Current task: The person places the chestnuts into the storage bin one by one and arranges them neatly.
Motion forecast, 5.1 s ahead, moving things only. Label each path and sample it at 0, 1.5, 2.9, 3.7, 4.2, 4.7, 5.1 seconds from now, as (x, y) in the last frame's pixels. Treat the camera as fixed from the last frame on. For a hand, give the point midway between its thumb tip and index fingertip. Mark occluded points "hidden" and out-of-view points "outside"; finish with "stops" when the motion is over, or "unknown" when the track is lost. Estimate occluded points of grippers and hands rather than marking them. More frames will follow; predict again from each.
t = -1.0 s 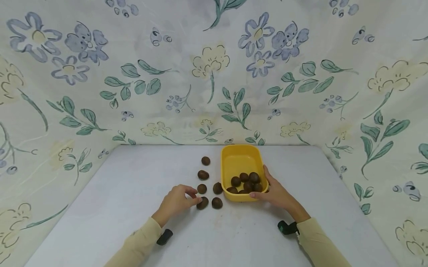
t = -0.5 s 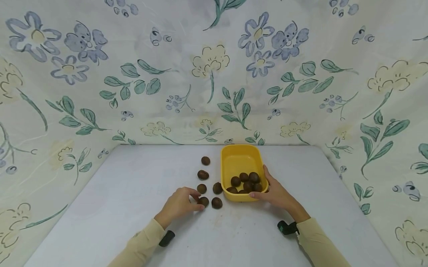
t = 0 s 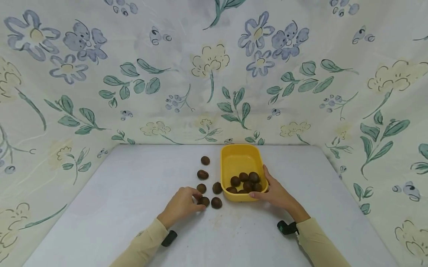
brown chestnut: (204, 202) (210, 183) (227, 176) (234, 181) (238, 184) stops
left hand: (194, 203) (200, 183) (215, 176) (222, 181) (226, 183) stops

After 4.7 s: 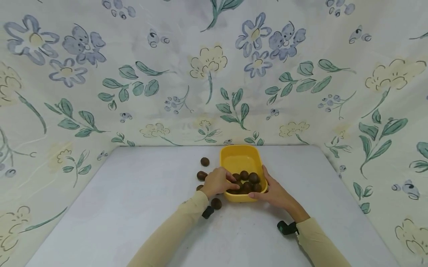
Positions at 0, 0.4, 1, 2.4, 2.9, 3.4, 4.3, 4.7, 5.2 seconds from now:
brown chestnut: (201, 176) (201, 176) (201, 176) (201, 176) (202, 175) (202, 176) (206, 170) (210, 166) (217, 164)
left hand: (226, 184) (226, 185) (225, 181) (191, 168) (192, 173) (191, 176) (194, 171) (198, 167) (205, 165)

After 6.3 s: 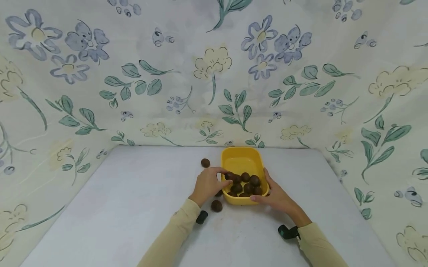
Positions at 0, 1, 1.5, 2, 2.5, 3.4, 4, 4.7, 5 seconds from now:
left hand: (219, 176) (222, 180) (223, 182) (223, 182) (217, 169) (191, 183) (192, 192) (192, 190) (194, 187)

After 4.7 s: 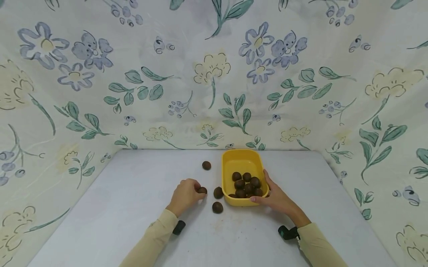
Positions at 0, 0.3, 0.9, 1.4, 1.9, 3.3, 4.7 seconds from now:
brown chestnut: (202, 191) (204, 188) (210, 180) (218, 177) (225, 179) (232, 188) (234, 189)
left hand: (193, 192) (195, 188) (201, 180) (208, 177) (214, 178) (222, 188) (223, 189)

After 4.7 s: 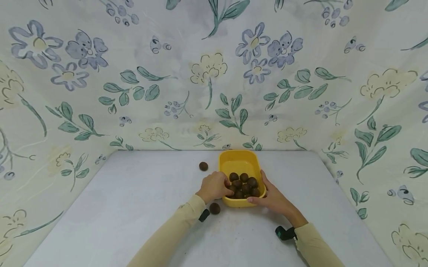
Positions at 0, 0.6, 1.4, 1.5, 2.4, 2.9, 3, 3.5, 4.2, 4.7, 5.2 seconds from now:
brown chestnut: (215, 194) (215, 194) (215, 194) (215, 194) (215, 194) (215, 194) (215, 194) (215, 194) (215, 193) (215, 193) (209, 186)
left hand: (220, 190) (220, 190) (221, 190) (222, 190) (212, 171) (205, 172) (205, 173) (203, 179) (204, 192) (206, 194) (201, 187)

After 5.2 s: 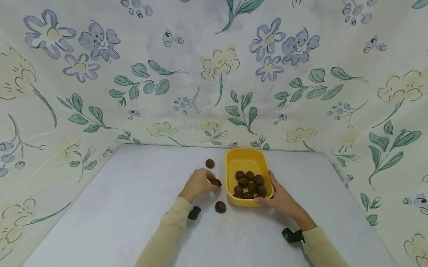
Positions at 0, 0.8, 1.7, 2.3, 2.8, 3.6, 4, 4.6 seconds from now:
brown chestnut: (216, 184) (218, 174) (228, 175) (233, 178) (235, 180) (236, 182) stops
left hand: (207, 184) (208, 174) (218, 174) (222, 178) (225, 180) (225, 182) (225, 183) (218, 175)

